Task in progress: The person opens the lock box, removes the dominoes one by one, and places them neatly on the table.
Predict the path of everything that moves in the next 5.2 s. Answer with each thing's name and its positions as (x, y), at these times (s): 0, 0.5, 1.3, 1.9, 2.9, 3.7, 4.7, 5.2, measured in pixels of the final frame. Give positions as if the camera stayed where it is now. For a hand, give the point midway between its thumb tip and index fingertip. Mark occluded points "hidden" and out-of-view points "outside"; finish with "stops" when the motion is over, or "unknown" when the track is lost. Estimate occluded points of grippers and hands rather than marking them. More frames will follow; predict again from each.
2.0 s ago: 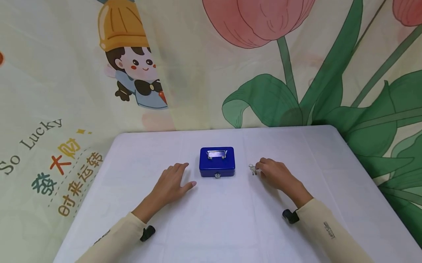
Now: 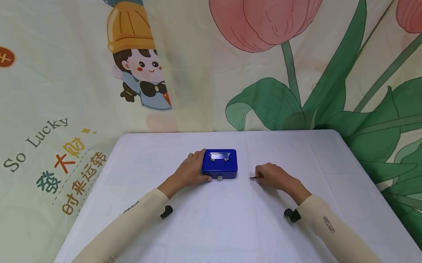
small silver keys on a ring: (255, 178) (255, 180) (232, 192) (227, 191) (223, 186) (220, 184) (219, 189) (218, 189)
right hand: (245, 180) (244, 183) (221, 193) (214, 192) (213, 186) (210, 188) stops

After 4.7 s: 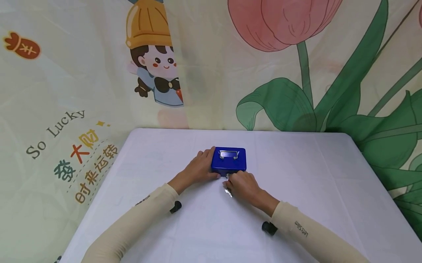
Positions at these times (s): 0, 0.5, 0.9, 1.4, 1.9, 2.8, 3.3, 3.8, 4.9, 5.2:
right hand: (216, 184) (217, 184) (216, 183) (217, 183) (217, 181) (216, 182) (219, 179) (220, 179) (223, 178) (230, 171)

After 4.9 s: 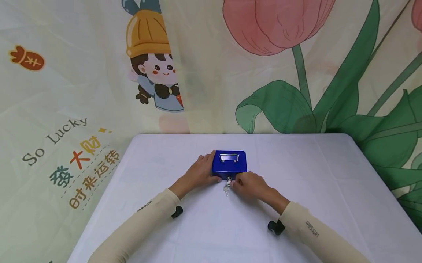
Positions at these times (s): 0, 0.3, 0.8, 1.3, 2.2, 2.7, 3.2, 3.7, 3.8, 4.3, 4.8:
left hand: (207, 164) (207, 164) (207, 164) (206, 164) (206, 163) (206, 160) (205, 158) (204, 155) (204, 155) (205, 152) (205, 150)
right hand: (223, 185) (229, 178) (230, 166) (229, 166) (229, 163) (229, 161) (229, 159) (229, 156) (229, 155) (229, 154) (230, 151)

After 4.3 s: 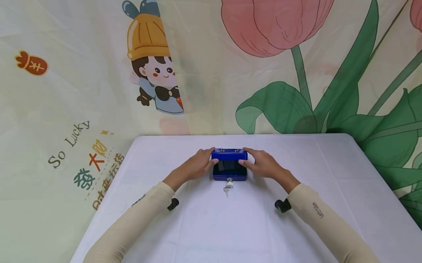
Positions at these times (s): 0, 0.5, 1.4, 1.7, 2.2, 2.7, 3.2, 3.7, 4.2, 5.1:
left hand: (205, 153) (205, 151) (205, 148) (205, 147) (205, 145) (203, 143) (204, 140) stops
right hand: (230, 155) (231, 152) (233, 150) (233, 149) (233, 148) (233, 146) (232, 143) stops

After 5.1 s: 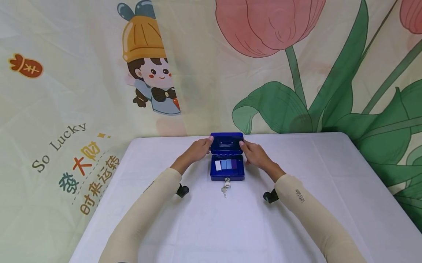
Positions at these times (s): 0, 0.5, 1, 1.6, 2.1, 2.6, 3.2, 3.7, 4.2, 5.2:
left hand: (203, 138) (202, 143) (202, 151) (206, 161) (208, 166) stops
right hand: (229, 140) (231, 143) (234, 148) (221, 158) (211, 165) (207, 166) (206, 169) (206, 169) (204, 170) (203, 170)

